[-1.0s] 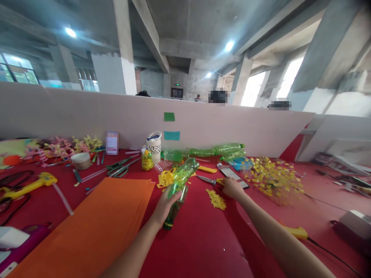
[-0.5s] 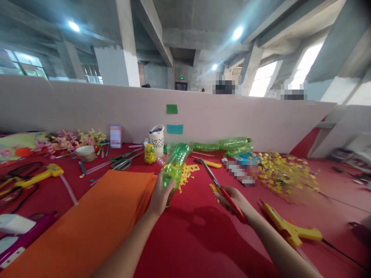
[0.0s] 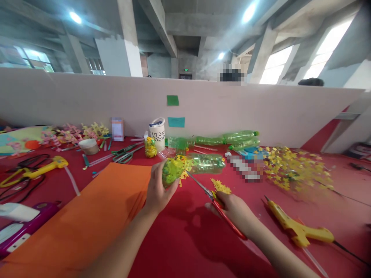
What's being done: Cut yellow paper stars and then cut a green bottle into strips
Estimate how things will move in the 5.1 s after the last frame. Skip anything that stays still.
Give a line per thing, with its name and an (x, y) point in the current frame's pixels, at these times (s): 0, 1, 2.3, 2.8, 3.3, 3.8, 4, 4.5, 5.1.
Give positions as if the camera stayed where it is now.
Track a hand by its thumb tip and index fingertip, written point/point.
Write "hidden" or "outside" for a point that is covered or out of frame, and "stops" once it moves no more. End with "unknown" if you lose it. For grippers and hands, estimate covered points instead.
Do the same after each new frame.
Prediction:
scissors with red and yellow handles: (214, 200) (212, 202) (222, 190) (218, 195) (216, 196) (216, 193) (216, 194) (213, 193) (213, 192)
green plastic bottle top with neck: (173, 171) (179, 175) (181, 186) (180, 175) (177, 172) (178, 173) (178, 173) (181, 174) (181, 174)
green plastic bottle bottom section: (207, 163) (206, 169) (182, 163) stops
left hand: (176, 177)/(167, 160) (180, 182)/(177, 165) (178, 178)/(188, 179) (186, 185)/(177, 169) (183, 180)/(171, 166) (185, 182)/(174, 171) (186, 183)/(174, 170) (188, 185)/(176, 171) (188, 186)/(177, 171)
right hand: (208, 203)/(223, 208) (200, 203)/(217, 214) (211, 192)/(220, 203) (208, 198)/(219, 205) (207, 200)/(219, 206) (209, 197)/(221, 205) (210, 197)/(223, 205) (210, 198)/(220, 202) (210, 196)/(219, 200)

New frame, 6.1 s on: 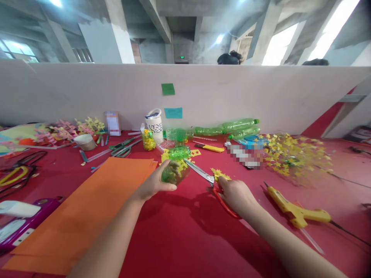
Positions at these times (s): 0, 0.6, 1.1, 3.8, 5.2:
green plastic bottle top with neck: (175, 171) (177, 173) (171, 171) (170, 179) (176, 173)
left hand: (176, 183)/(177, 164) (183, 187)/(183, 165) (171, 182)/(176, 161) (165, 161)/(179, 175) (172, 169)/(178, 162)
right hand: (210, 185)/(222, 190) (209, 187)/(220, 191) (210, 189)/(218, 194) (209, 193)/(216, 194) (210, 188)/(221, 195)

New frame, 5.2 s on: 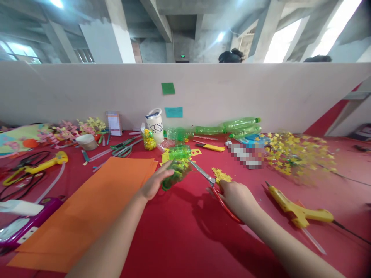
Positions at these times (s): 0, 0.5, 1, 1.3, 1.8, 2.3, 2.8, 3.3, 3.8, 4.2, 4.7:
scissors with red and yellow handles: (214, 184) (212, 184) (211, 184) (210, 185) (209, 187) (208, 188) (208, 188) (217, 180) (221, 174) stops
green plastic bottle top with neck: (176, 172) (177, 177) (175, 181) (173, 184) (170, 185) (172, 195) (169, 194) (179, 168) (167, 155) (175, 154) (172, 148)
right hand: (210, 187)/(221, 194) (209, 190)/(218, 191) (211, 190)/(218, 191) (206, 190)/(217, 191) (206, 193)/(217, 193) (206, 195)/(215, 194) (207, 193)/(217, 196) (212, 182)/(224, 190) (216, 177)/(227, 185) stops

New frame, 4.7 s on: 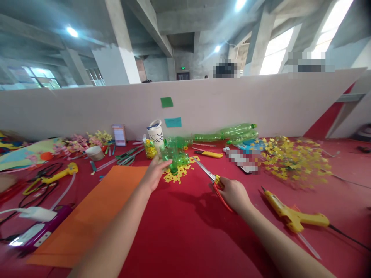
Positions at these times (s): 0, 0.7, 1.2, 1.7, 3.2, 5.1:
scissors with red and yellow handles: (216, 181) (217, 178) (215, 180) (210, 185) (211, 184) (209, 187)
green plastic bottle top with neck: (170, 156) (180, 170) (176, 170) (178, 169) (182, 172) (179, 178)
left hand: (172, 159)/(169, 153) (178, 173)/(182, 165) (177, 173)/(178, 166) (185, 179)/(174, 165) (185, 184)/(179, 167) (168, 168)/(178, 170)
right hand: (213, 184)/(222, 190) (209, 180)/(215, 191) (206, 183)/(214, 193) (205, 191)/(216, 194) (207, 188)/(218, 190) (204, 190)/(216, 193)

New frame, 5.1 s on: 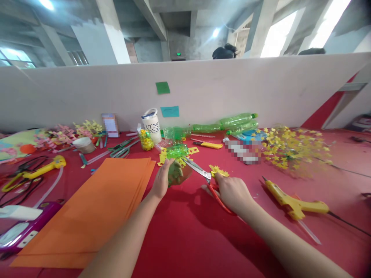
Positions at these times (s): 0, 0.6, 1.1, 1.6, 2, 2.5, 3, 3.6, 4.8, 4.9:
scissors with red and yellow handles: (210, 178) (209, 179) (209, 181) (210, 180) (209, 182) (212, 177) (213, 181) (210, 191) (206, 195) (206, 195)
green plastic bottle top with neck: (178, 170) (172, 173) (174, 180) (170, 178) (173, 184) (174, 168) (174, 173) (173, 179) stops
left hand: (167, 160)/(177, 161) (165, 159)/(177, 169) (173, 164)/(183, 179) (169, 163)/(182, 176) (175, 168)/(181, 189) (166, 157)/(181, 165) unknown
right hand: (205, 182)/(217, 184) (207, 184)/(217, 186) (209, 187)/(218, 187) (206, 185)/(219, 187) (208, 188)/(218, 188) (211, 182)/(220, 187) (207, 188)/(222, 192) (208, 197)/(218, 196) (231, 195)/(226, 193) (232, 214)/(221, 202)

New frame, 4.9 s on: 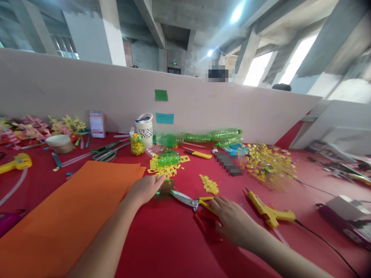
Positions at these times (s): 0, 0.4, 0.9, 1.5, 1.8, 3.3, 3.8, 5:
scissors with red and yellow handles: (197, 205) (196, 207) (196, 181) (202, 183) (202, 183) (208, 181) (204, 188) (202, 185)
green plastic bottle top with neck: (165, 188) (164, 187) (164, 168) (169, 170) (170, 172) (164, 169) (169, 170) hidden
left hand: (165, 175)/(157, 191) (165, 175)/(159, 189) (162, 169)/(160, 166) (175, 184)/(170, 165) (177, 187)/(172, 168) (160, 165)/(167, 162) (168, 171)/(171, 164) unknown
right hand: (221, 224)/(211, 212) (216, 228)/(211, 217) (201, 190)/(205, 190) (199, 192)/(207, 193) (201, 192)/(208, 190) (201, 185)/(209, 195) (198, 193)/(208, 200) (202, 192)/(209, 194)

